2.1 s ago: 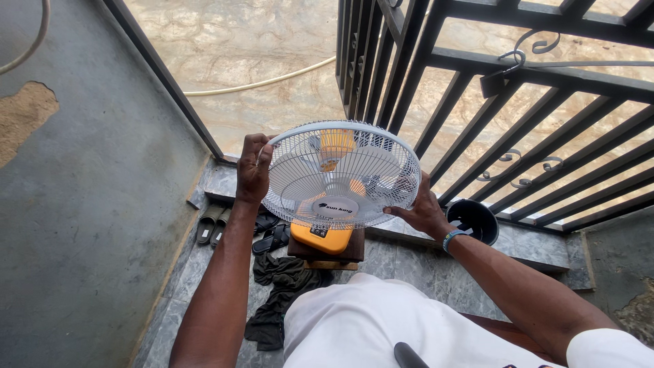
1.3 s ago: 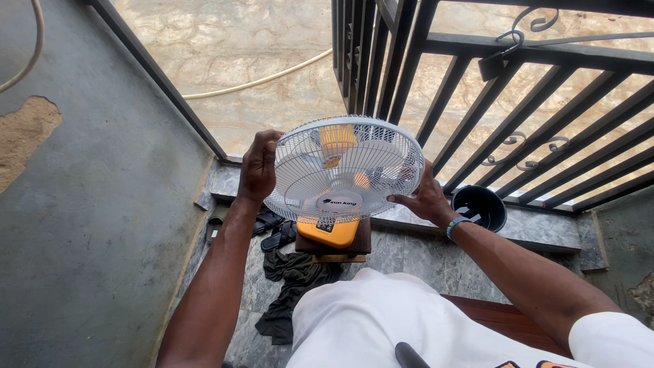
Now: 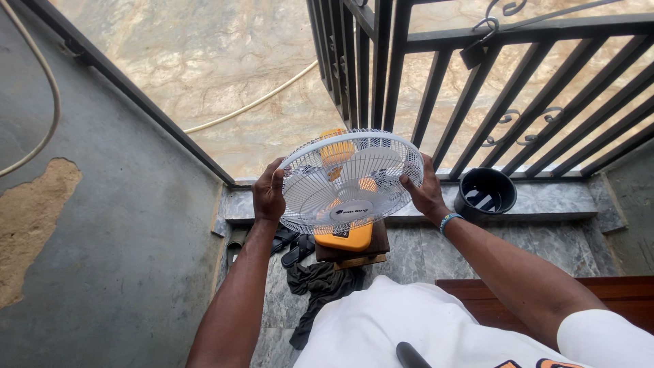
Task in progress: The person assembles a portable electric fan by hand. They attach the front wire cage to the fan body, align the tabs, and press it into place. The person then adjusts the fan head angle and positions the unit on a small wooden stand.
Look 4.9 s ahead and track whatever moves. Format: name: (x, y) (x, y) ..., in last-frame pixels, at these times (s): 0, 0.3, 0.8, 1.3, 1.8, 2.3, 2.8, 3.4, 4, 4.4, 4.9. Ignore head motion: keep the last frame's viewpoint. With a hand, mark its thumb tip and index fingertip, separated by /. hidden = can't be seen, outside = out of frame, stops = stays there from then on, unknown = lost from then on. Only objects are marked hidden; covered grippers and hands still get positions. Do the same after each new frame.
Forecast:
left hand: (282, 170)/(284, 158) (284, 173)/(283, 159) (283, 170)/(286, 162) (286, 170)/(287, 165) (281, 172)/(285, 165) (276, 179)/(283, 169) (264, 194)/(278, 186) (259, 207)/(283, 193) (264, 212)/(280, 194) (289, 232)/(292, 218) (301, 235)/(306, 222)
right hand: (400, 177)/(413, 154) (401, 166)/(413, 151) (384, 152)/(391, 134) (368, 140)/(378, 131) (349, 181)/(354, 135) (354, 188)/(356, 136) (353, 183)/(347, 128) (354, 185)/(347, 129) (354, 186)/(347, 130) (354, 186)/(347, 130) (372, 178)/(357, 125)

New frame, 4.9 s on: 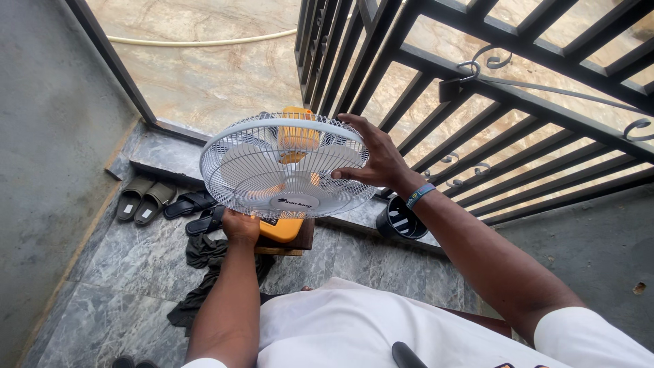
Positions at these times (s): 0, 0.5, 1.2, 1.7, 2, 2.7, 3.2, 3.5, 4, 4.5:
orange table fan with white wire cage: (288, 174) (286, 175) (273, 172) (282, 179) (293, 179) (293, 179) (293, 179) (288, 173) (299, 168) (292, 171)
left hand: (230, 205)/(240, 193) (246, 209)/(255, 200) (263, 231)/(240, 217) (243, 230)/(241, 224) (223, 221)/(217, 252) (195, 275)/(175, 290) (229, 298)/(234, 278) (249, 266)/(270, 230) (250, 260)/(272, 230) (248, 259)/(266, 230)
right hand: (334, 179)/(340, 118) (336, 177)/(344, 124) (348, 184)/(359, 138) (350, 188)/(373, 152) (385, 228)/(389, 237) (315, 321)/(318, 343) outside outside (297, 339)/(305, 340) (296, 292)/(307, 291)

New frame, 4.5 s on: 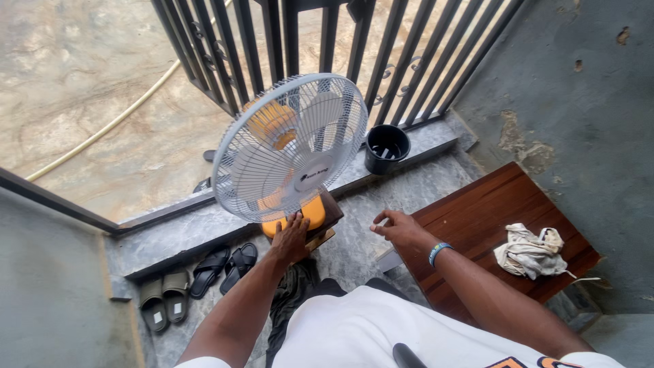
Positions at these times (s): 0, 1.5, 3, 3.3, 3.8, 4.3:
orange table fan with white wire cage: (290, 157) (303, 171) (298, 137) (294, 146) (295, 145) (303, 154)
left hand: (315, 246)/(308, 217) (291, 104)/(291, 109) (241, 50)/(242, 74) (210, 87)/(230, 89) (170, 108)/(238, 130) (183, 133)/(243, 146)
right hand: (372, 227)/(377, 223) (361, 217)/(364, 218) (368, 188)/(374, 181) (387, 166)/(402, 153) (410, 130)/(433, 109) (417, 130)/(438, 106)

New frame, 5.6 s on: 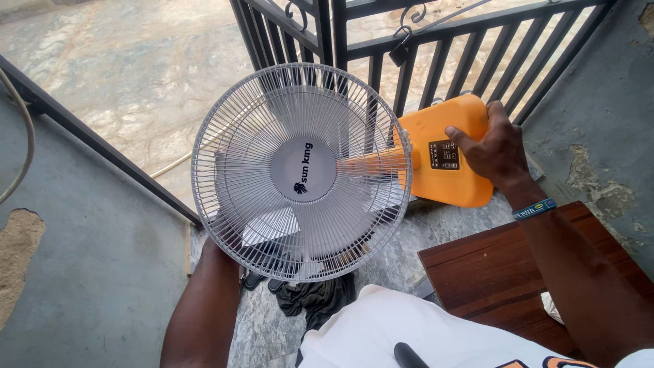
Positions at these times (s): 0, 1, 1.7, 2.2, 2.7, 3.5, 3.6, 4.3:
orange table fan with white wire cage: (329, 169) (326, 182) (318, 167) (321, 153) (320, 142) (315, 133) (314, 132) (317, 154)
left hand: (230, 153)/(270, 160) (235, 163)/(265, 166) (246, 101)/(266, 105) (254, 77)/(271, 78) (263, 87)/(277, 83) (277, 199)/(278, 200) (296, 213)/(298, 213) (331, 232)/(324, 224)
right hand: (451, 130)/(477, 117) (432, 146)/(452, 142) (421, 203)/(410, 191) (420, 210)/(407, 190) (416, 208)/(405, 188) (395, 208)/(386, 189) (393, 209)/(384, 190) (392, 226)/(384, 209)

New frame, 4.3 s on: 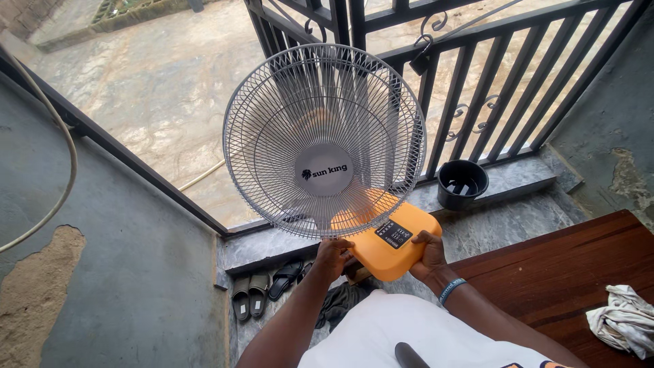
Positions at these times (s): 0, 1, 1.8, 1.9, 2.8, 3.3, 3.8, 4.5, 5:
orange table fan with white wire cage: (335, 166) (326, 173) (327, 171) (328, 173) (321, 179) stops

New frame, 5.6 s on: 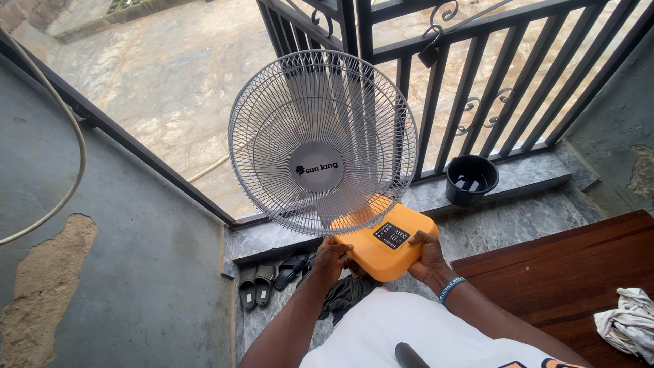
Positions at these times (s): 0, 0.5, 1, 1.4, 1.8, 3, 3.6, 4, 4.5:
orange table fan with white wire cage: (332, 169) (334, 165) (336, 163) (340, 161) (345, 157) (358, 145) (360, 144) (366, 142) (360, 145)
left hand: (350, 246)/(343, 233) (350, 246)/(342, 231) (348, 245)/(342, 231) (349, 245)/(343, 231) (350, 243)/(345, 229) (267, 202)/(281, 227) (396, 276)/(389, 235) (402, 285)/(411, 235) (399, 289)/(412, 234)
right hand: (410, 241)/(403, 225) (409, 239)/(403, 224) (408, 240)/(403, 223) (409, 240)/(404, 224) (411, 240)/(404, 223) (418, 234)/(413, 215) stops

